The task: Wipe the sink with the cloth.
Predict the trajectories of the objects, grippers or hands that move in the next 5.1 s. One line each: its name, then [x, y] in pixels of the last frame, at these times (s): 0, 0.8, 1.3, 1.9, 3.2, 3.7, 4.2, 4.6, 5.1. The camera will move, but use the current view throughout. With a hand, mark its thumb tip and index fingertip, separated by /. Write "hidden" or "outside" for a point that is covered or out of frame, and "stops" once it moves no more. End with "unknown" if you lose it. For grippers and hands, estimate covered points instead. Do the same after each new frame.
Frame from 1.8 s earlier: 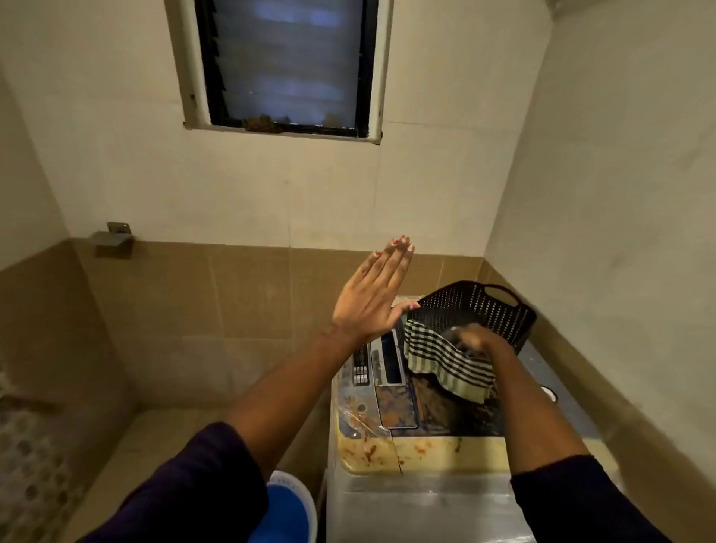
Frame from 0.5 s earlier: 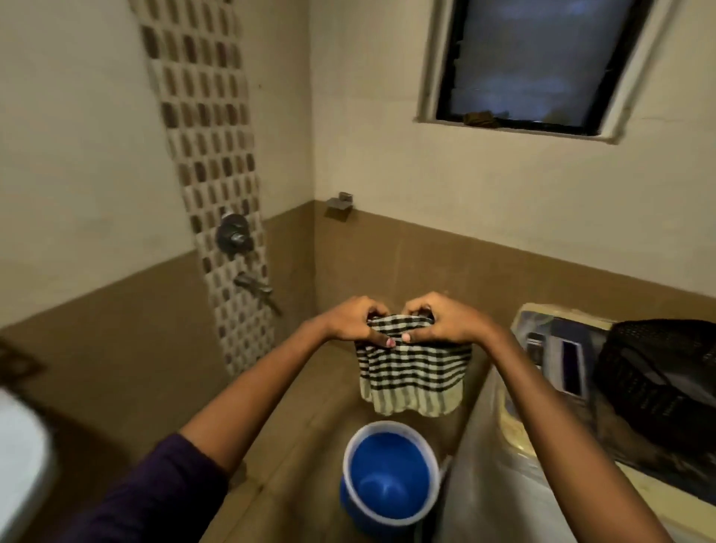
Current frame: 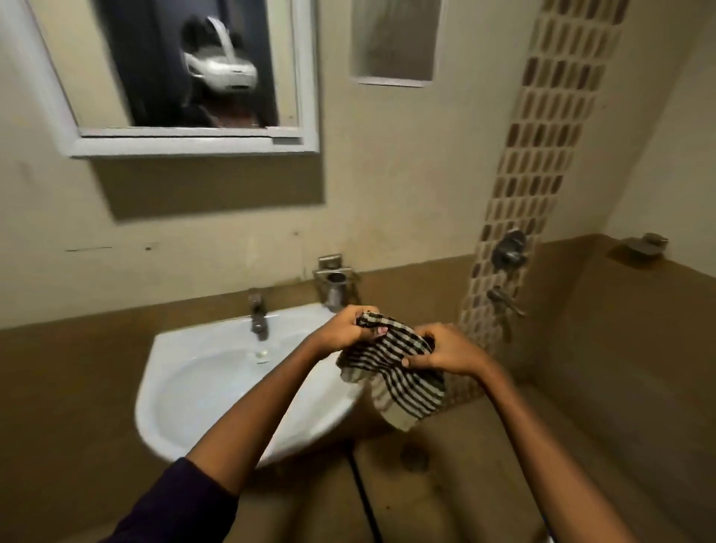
black and cream checked cloth: [394, 369] [343, 372] [343, 348] [322, 320] [231, 342] [171, 374] [200, 446] [269, 443] [338, 361]
left hand: [385, 335]/[378, 334] [320, 352]/[326, 330] [331, 336]/[333, 321] [299, 329]/[298, 307] [166, 353]/[146, 351] [131, 368]/[121, 370] [182, 400]/[172, 377] [174, 400]/[165, 380] [175, 398]/[164, 379]
right hand: [400, 364]/[408, 354] [357, 355]/[367, 349] [356, 340]/[366, 328] [316, 309]/[330, 316] [211, 338]/[221, 330] [131, 398]/[140, 370] [193, 466]/[195, 435] [261, 448]/[275, 452] [332, 363]/[350, 372]

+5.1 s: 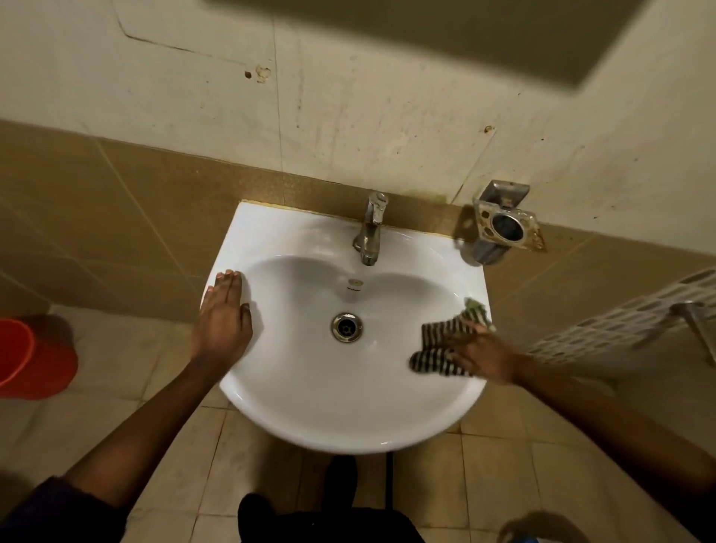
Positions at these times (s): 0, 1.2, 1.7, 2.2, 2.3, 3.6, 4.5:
black and cream checked cloth: [447, 341] [272, 314] [279, 326] [287, 338] [321, 342] [426, 332] [422, 396]
left hand: [241, 306]/[233, 274] [235, 289]/[226, 264] unknown
right hand: [442, 348]/[455, 357] [245, 306]/[259, 299] unknown

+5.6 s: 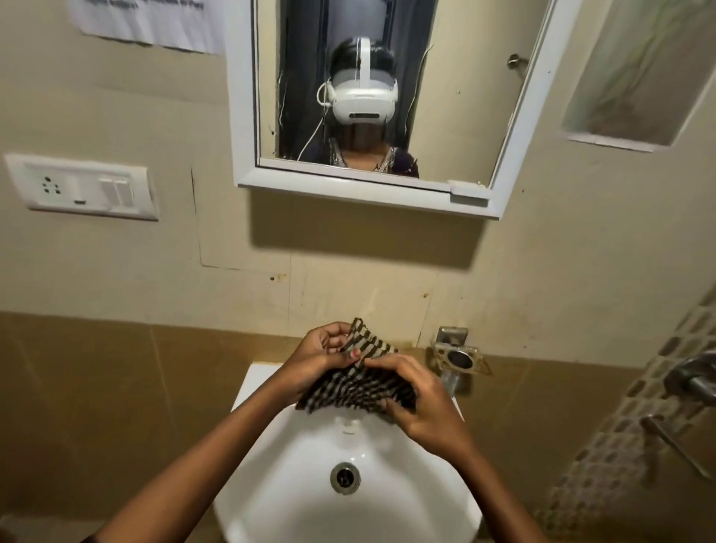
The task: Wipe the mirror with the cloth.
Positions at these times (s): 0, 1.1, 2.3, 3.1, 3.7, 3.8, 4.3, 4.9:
black and cream checked cloth: [356, 378] [371, 334] [397, 333] [371, 347] [430, 161] [479, 37] outside outside
left hand: [361, 358]/[361, 338] [368, 257]/[373, 263] [343, 331]/[375, 321] [377, 326]/[405, 286] [410, 57]/[418, 33] outside outside outside
right hand: [383, 400]/[367, 359] [428, 299]/[421, 284] [428, 266]/[424, 256] [364, 336]/[372, 314] [466, 119]/[458, 109] [509, 10]/outside outside outside

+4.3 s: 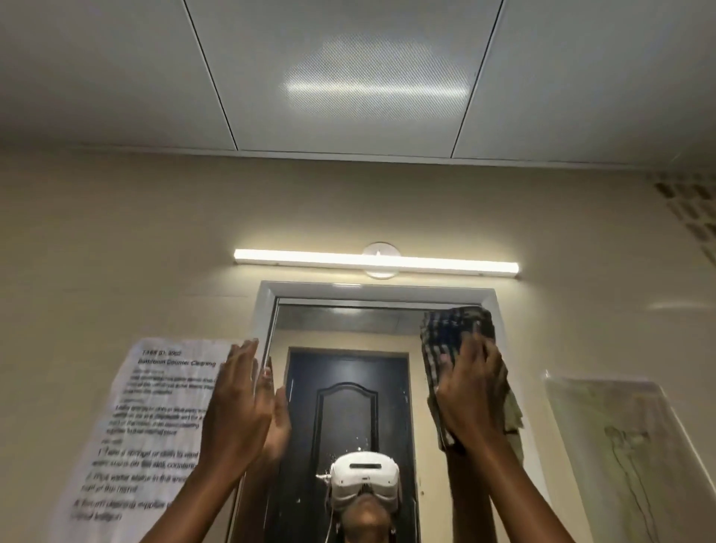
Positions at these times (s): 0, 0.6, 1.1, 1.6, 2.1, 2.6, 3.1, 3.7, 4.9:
black and cream checked cloth: [461, 358] [328, 309] [341, 312] [468, 431] [368, 322] [268, 534] [399, 371] outside outside
left hand: [266, 375]/[254, 341] [258, 390]/[241, 339] [259, 391]/[240, 343] [259, 387]/[242, 346] [245, 393]/[234, 344] [180, 374]/[204, 348] [268, 396]/[254, 356] [266, 391]/[251, 354] [283, 396]/[260, 362]
right hand: [442, 365]/[463, 341] [299, 286]/[308, 287] [326, 311]/[324, 280] [443, 431]/[465, 392] [334, 315]/[348, 284] outside/[207, 541] [388, 375]/[378, 342] outside outside

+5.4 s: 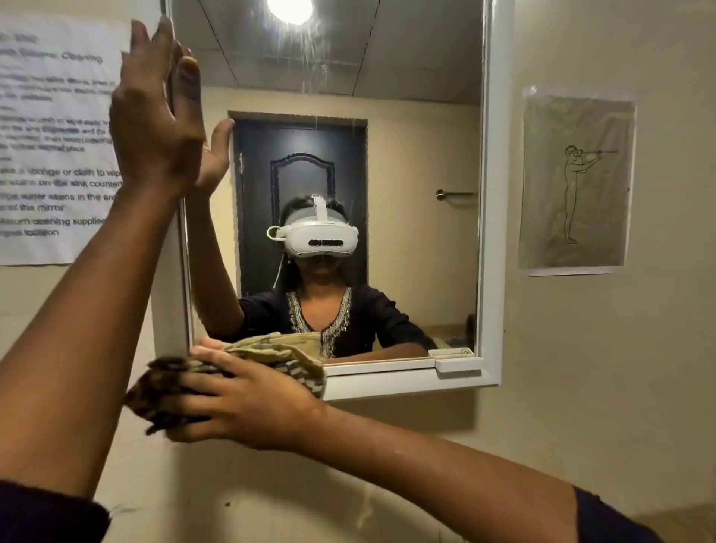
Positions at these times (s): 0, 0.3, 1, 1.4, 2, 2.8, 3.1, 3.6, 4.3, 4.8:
black and cream checked cloth: [229, 378] [402, 372] [479, 130] [472, 196] [437, 324] [385, 320] [351, 125] [417, 20] [394, 486] outside
left hand: [202, 84]/[165, 31] [205, 91]/[161, 37] [208, 102]/[160, 47] [188, 59]/[155, 17] [312, 262]/[287, 197] [221, 297]/[220, 265] [237, 318]/[206, 275] [246, 338]/[210, 290] [352, 452]/[370, 450] outside
right hand: [218, 408]/[187, 408] [381, 394]/[341, 387] [470, 100]/[483, 42] [466, 173]/[511, 138] [452, 346]/[473, 315] [392, 341]/[371, 295] [329, 148]/[336, 94] [408, 35]/outside [442, 484]/[383, 448] outside

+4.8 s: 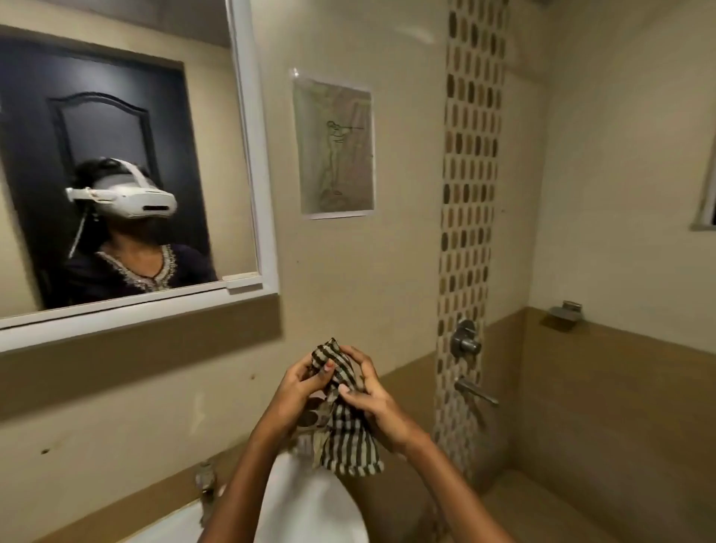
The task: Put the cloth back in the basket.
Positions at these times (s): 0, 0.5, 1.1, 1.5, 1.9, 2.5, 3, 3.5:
black and cream checked cloth: [342, 414] [630, 445] outside outside outside outside outside outside
left hand: [334, 368]/[343, 361] [660, 396]/[618, 368] outside outside outside outside outside outside
right hand: [338, 392]/[337, 351] [616, 431]/[598, 404] outside outside outside outside outside outside

